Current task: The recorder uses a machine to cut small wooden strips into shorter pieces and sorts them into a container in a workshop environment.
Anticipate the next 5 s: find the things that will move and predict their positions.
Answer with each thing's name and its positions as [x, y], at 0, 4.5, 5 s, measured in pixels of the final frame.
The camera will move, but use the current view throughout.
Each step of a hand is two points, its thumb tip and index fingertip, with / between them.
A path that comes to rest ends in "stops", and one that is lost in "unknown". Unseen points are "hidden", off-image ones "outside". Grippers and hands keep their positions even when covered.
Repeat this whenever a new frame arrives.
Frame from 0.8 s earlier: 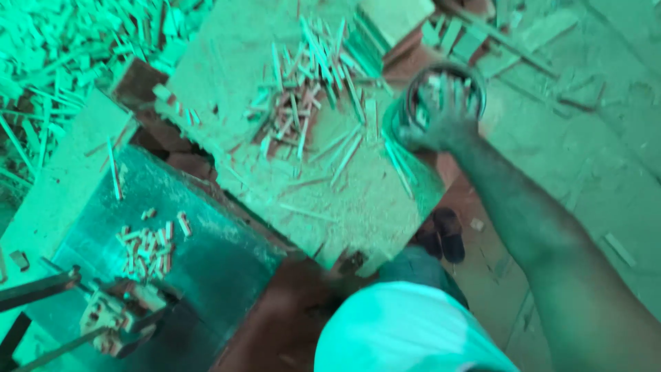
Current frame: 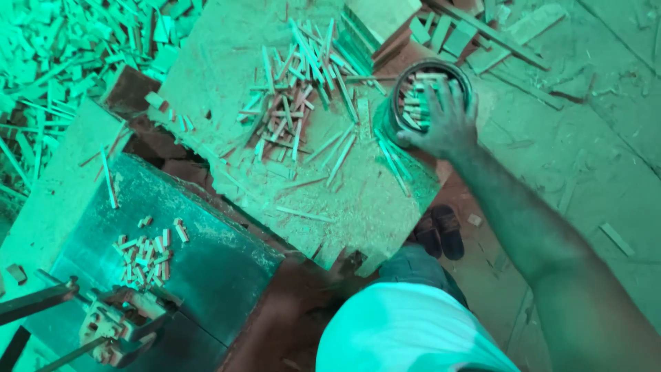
small bunch of thin wooden strips: hidden [286, 121] [328, 152]
right hand: [400, 137]/[433, 80] [275, 125]/[295, 119] [319, 128]/[321, 131]

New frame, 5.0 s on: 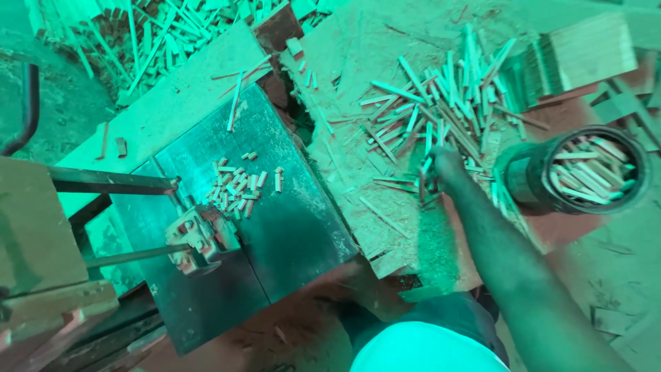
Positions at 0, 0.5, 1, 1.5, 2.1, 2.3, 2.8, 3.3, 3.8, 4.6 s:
small bunch of thin wooden strips: [426, 176] [448, 190] [339, 326] [267, 307] [254, 305] [251, 305] [247, 308] stops
right hand: [430, 149]/[429, 152] [447, 185]/[444, 181] [369, 330]/[365, 322] [279, 298]/[273, 290] [270, 292]/[262, 290] [267, 297]/[258, 292] [262, 303]/[256, 298] [264, 312]/[253, 303] [269, 311]/[259, 304] [256, 309]/[246, 301]

